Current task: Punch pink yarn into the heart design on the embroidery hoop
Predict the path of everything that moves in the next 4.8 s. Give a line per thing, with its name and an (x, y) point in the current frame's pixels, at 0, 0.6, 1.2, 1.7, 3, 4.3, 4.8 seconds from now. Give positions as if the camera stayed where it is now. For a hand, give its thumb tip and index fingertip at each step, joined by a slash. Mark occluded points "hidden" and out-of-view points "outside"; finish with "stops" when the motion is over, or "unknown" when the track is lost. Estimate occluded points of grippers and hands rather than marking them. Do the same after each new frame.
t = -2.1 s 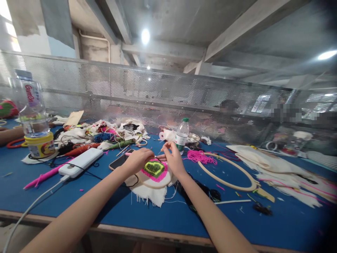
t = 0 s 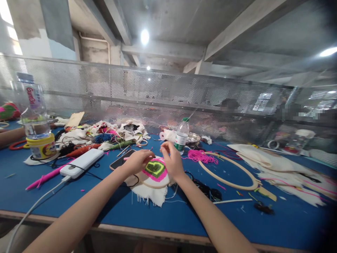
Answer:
pink punch needle pen: (140, 158) (140, 155) (145, 156) (145, 155) (141, 154) (138, 155) (131, 156)
thin wire needle threader: (184, 124) (155, 151) (154, 152) (154, 151) (157, 152) hidden (164, 155)
left hand: (150, 158)/(155, 159) (152, 153)/(152, 156) (152, 154)/(152, 158) (151, 152)/(152, 155) (147, 153)/(148, 154) (139, 138)/(136, 139) (138, 138)/(137, 140)
right hand: (164, 147)/(161, 147) (155, 155)/(155, 152) (153, 154)/(155, 156) (156, 152)/(157, 154) (163, 151)/(163, 150) (146, 184)/(147, 197) (173, 155)/(173, 154)

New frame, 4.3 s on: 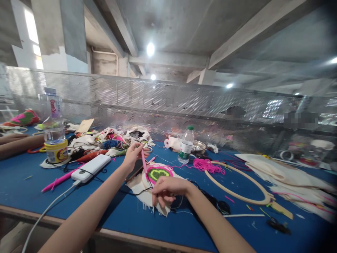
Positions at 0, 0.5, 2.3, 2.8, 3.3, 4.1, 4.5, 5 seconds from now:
pink punch needle pen: (144, 162) (137, 163) (149, 164) (149, 164) (149, 164) hidden hidden hidden
smartphone in pink case: (135, 169) (135, 169) (135, 169) (140, 165) (132, 151) (142, 156) (141, 157) (139, 158)
black yarn: (209, 202) (203, 204) (216, 217) (207, 204) stops
left hand: (145, 145)/(142, 146) (144, 145)/(143, 147) (12, 117)/(11, 105) (144, 173)/(137, 160) (135, 156)/(132, 149) (137, 147)/(142, 148) (136, 144)/(145, 150) (136, 144)/(140, 148)
right hand: (152, 191)/(153, 204) (179, 163)/(178, 162) (175, 170)/(175, 167) (176, 168)/(175, 164) (149, 161)/(147, 165) (147, 152)/(145, 152) stops

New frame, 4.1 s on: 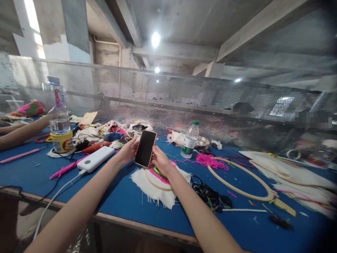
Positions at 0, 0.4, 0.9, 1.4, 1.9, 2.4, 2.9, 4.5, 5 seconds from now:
smartphone in pink case: (145, 148) (143, 150) (142, 150) (143, 151) (140, 154) (137, 154) (138, 154) hidden (132, 161)
left hand: (140, 140)/(144, 141) (139, 137)/(147, 144) (138, 137)/(143, 141) (132, 142)/(127, 142) (138, 141)/(142, 145) stops
right hand: (150, 146)/(148, 145) (150, 145)/(147, 145) (150, 146)/(146, 146) (150, 147)/(148, 146) (148, 150)/(145, 148) (145, 151)/(142, 152) (144, 151)/(141, 152) (140, 150)/(125, 158) unknown

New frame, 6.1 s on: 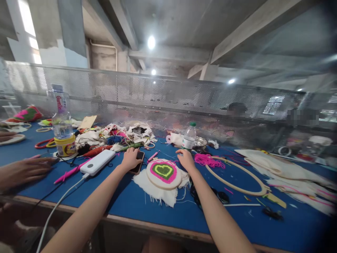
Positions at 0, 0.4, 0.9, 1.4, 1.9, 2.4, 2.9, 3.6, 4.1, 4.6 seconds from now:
pink punch needle pen: (153, 157) (153, 157) (155, 155) (151, 148) (162, 150) (160, 149) (151, 151) (155, 154) stops
thin wire needle threader: (167, 155) (167, 155) (167, 155) (172, 158) (176, 160) (179, 161) (194, 128) (170, 145) (169, 155) (170, 156)
left hand: (142, 160)/(140, 152) (141, 160)/(141, 156) (154, 153)/(152, 155) (154, 147)/(153, 152) (161, 151)/(160, 154) (158, 150)/(160, 151) (155, 149)/(153, 153) (163, 154)/(162, 154) stops
right hand: (180, 155)/(176, 153) (174, 160)/(171, 160) (173, 156)/(170, 156) (175, 154)/(174, 151) (178, 147)/(175, 146) (183, 163)/(184, 162) (183, 142)/(183, 143) (174, 147)/(177, 148) (172, 149)/(175, 149) (171, 150)/(174, 150)

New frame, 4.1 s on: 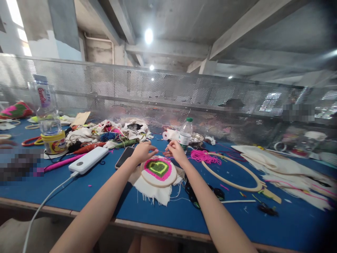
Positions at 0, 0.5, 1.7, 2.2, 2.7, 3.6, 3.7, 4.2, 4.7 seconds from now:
pink punch needle pen: (150, 151) (150, 152) (150, 152) (151, 151) (147, 155) (145, 152) (145, 152) (149, 149) (155, 146)
thin wire needle threader: (162, 152) (162, 152) (178, 121) (174, 122) (158, 148) hidden hidden hidden hidden
black yarn: (203, 195) (203, 195) (203, 195) (203, 195) (203, 195) (203, 194) (202, 194) (209, 193) (212, 193)
left hand: (158, 151)/(157, 151) (158, 152)/(156, 152) (158, 151)/(155, 152) (157, 153)/(161, 148) (159, 152)/(162, 151) (155, 149)/(160, 149) (156, 149)/(160, 149) (158, 146)/(163, 147) (157, 148)/(164, 142)
right hand: (167, 145)/(170, 145) (166, 146)/(169, 146) (164, 146)/(167, 147) (162, 148)/(166, 148) (160, 148)/(164, 149) (173, 153)/(174, 151) (167, 152)/(166, 149) (161, 145)/(162, 148) (162, 145)/(165, 149)

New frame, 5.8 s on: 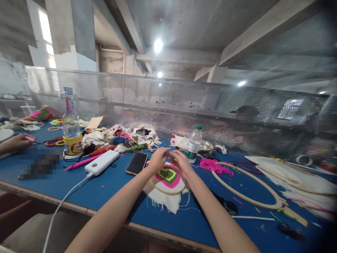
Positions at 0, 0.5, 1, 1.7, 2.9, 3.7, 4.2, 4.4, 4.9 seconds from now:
pink punch needle pen: (160, 156) (158, 156) (156, 158) (152, 158) (153, 157) (163, 147) (159, 153) stops
left hand: (166, 154)/(172, 149) (166, 152)/(171, 148) (166, 155)/(171, 153) (166, 156)/(166, 158) (166, 154)/(167, 155) (165, 149)/(167, 149) (157, 141)/(156, 138) (153, 140)/(151, 136) (154, 140)/(152, 136)
right hand: (170, 153)/(171, 155) (174, 148)/(171, 152) (170, 153)/(171, 154) (168, 157)/(169, 159) (167, 159)/(168, 153) (165, 158)/(165, 162) (160, 164)/(159, 172) (161, 162)/(164, 170) (163, 161)/(166, 168)

